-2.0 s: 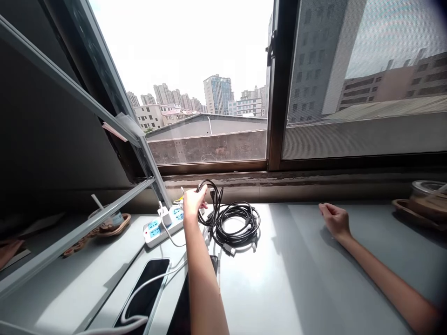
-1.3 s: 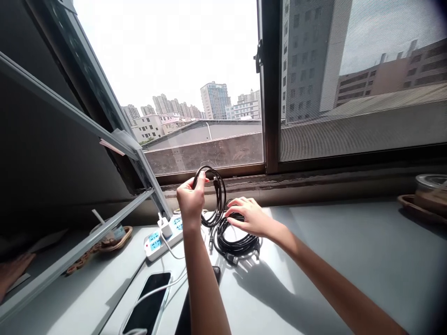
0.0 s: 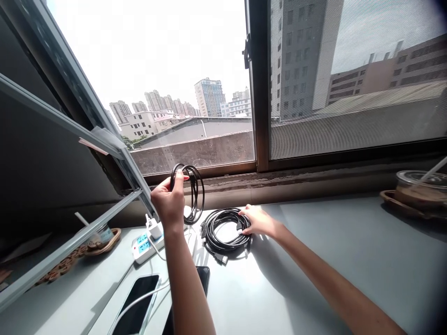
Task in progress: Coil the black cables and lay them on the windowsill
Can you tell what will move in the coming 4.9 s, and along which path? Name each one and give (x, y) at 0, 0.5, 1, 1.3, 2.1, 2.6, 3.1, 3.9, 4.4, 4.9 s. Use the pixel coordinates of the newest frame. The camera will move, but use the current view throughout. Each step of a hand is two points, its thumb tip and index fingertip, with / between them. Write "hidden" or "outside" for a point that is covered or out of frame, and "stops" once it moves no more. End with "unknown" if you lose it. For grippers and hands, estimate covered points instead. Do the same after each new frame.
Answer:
black cable: (189, 194) (190, 195) (193, 194) (193, 194) (192, 196) (193, 196) (191, 195) (243, 197) (263, 181) (266, 191)
left hand: (182, 171)/(187, 178) (184, 172)/(188, 178) (187, 171)/(192, 178) (187, 172)/(192, 178) (186, 172)/(191, 180) (187, 172)/(192, 180) (185, 173)/(190, 180) (244, 162)/(246, 173) (202, 159)/(211, 169) (172, 164)/(188, 206)
right hand: (243, 234)/(238, 215) (236, 227)/(233, 220) (236, 242)/(234, 233) (238, 237)/(235, 235) (237, 232)/(237, 232) (246, 227)/(239, 226) (244, 220)/(236, 217) (242, 201)/(235, 201) (436, 113)/(395, 114) unknown

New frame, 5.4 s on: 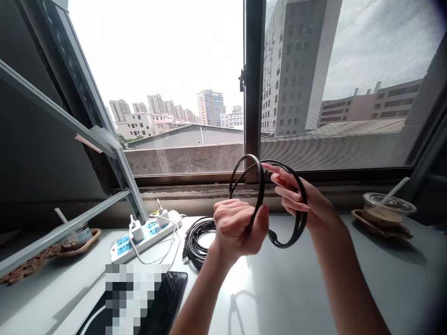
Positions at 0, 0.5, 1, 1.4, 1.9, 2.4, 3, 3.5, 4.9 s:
black cable: (267, 197) (264, 201) (278, 237) (287, 224) (261, 190) (281, 186) (296, 189) (262, 172) (257, 209)
left hand: (260, 204)/(241, 235) (249, 183)/(256, 216) (257, 188)/(264, 203) (264, 198)/(265, 197) (234, 174)/(226, 204) (242, 176)/(243, 200) (269, 194)/(270, 222) (255, 185)/(261, 196) (249, 188)/(237, 180)
right hand: (277, 173)/(263, 166) (260, 201)/(254, 190) (268, 197)/(263, 190) (274, 199)/(270, 188) (277, 176)/(267, 179) (302, 177)/(295, 170) (313, 184)/(316, 175) (277, 185)/(269, 183) (273, 175)/(265, 170)

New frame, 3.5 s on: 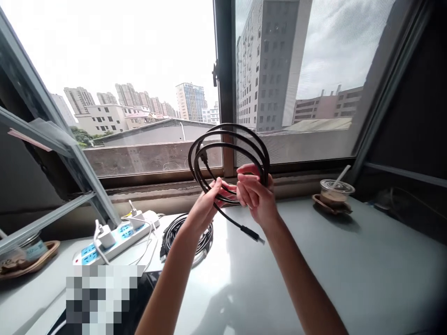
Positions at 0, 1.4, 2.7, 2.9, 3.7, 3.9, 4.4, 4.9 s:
black cable: (229, 167) (221, 205) (206, 209) (207, 205) (209, 201) (204, 205) (201, 212) (197, 203)
left hand: (225, 179)/(231, 190) (216, 183)/(207, 176) (202, 170)/(192, 196) (199, 169)/(195, 190) (200, 172)/(192, 194) (196, 172)/(183, 196) (195, 182)/(172, 205) (196, 179)/(174, 204)
right hand: (239, 178)/(233, 177) (239, 169)/(233, 166) (221, 190)/(227, 166) (224, 185)/(222, 175) (230, 179)/(233, 165) (235, 176)/(233, 174) (239, 174)/(239, 189) (234, 178)/(233, 161)

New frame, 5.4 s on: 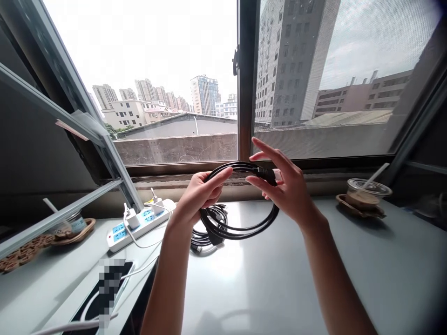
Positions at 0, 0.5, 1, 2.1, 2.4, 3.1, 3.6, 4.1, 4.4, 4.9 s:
black cable: (240, 200) (275, 176) (258, 200) (258, 216) stops
black cable: (208, 228) (208, 228) (208, 228) (203, 215) (201, 196) (236, 171) hidden hidden hidden hidden
left hand: (237, 171)/(211, 190) (260, 187)/(249, 189) (245, 205)/(238, 199) (218, 204)/(216, 201) (202, 177)/(203, 175) (231, 175)/(221, 153) (235, 166)/(243, 180) (244, 172)/(241, 183) (199, 157)/(195, 163) (100, 161)/(129, 168)
right hand: (251, 178)/(250, 147) (300, 147)/(296, 142) (267, 191)/(263, 180) (268, 174)/(266, 169) (243, 183)/(243, 187) (264, 169)/(253, 161) (269, 158)/(251, 174) (279, 168)/(275, 155) (335, 156)/(326, 140) (389, 143)/(391, 132)

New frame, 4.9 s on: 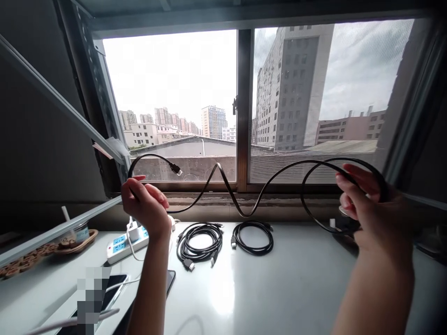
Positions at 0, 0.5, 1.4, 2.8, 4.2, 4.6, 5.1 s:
black cable: (255, 194) (255, 207) (214, 184) (244, 218) (231, 200) (229, 207) (243, 210)
left hand: (133, 178)/(148, 184) (215, 187)/(204, 184) (164, 179)/(156, 180) (266, 268)/(255, 280) (217, 186)/(215, 206) (223, 192)/(222, 211) (234, 197)/(233, 213)
right hand: (334, 176)/(341, 168) (300, 176)/(297, 169) (301, 175)/(293, 190) (265, 176)/(251, 186) (247, 210)/(241, 198) (236, 206)/(232, 193) (247, 197)/(243, 180)

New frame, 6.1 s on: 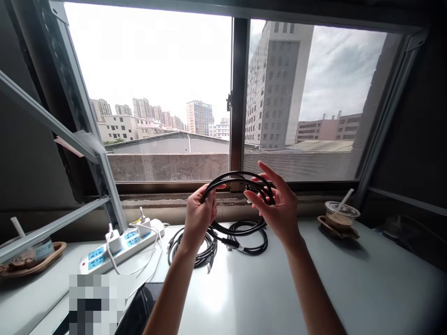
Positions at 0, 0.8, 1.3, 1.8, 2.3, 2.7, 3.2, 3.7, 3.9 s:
black cable: (238, 204) (240, 207) (239, 208) (238, 205) (227, 197) (241, 202) (255, 211) (253, 215) (241, 214)
left hand: (219, 184)/(223, 187) (237, 193)/(229, 196) (247, 207)/(239, 194) (229, 186)/(225, 199) (193, 175)/(193, 206) (206, 179)/(204, 209) (228, 190)/(228, 220) (239, 192)/(229, 221) (233, 195)/(223, 211)
right hand: (246, 194)/(255, 166) (248, 189)/(244, 174) (249, 183)/(251, 195) (248, 190)/(248, 204) (242, 195)/(238, 200) (251, 196)/(252, 212) (252, 190)/(263, 169) (255, 190)/(256, 188) (249, 193)/(247, 193)

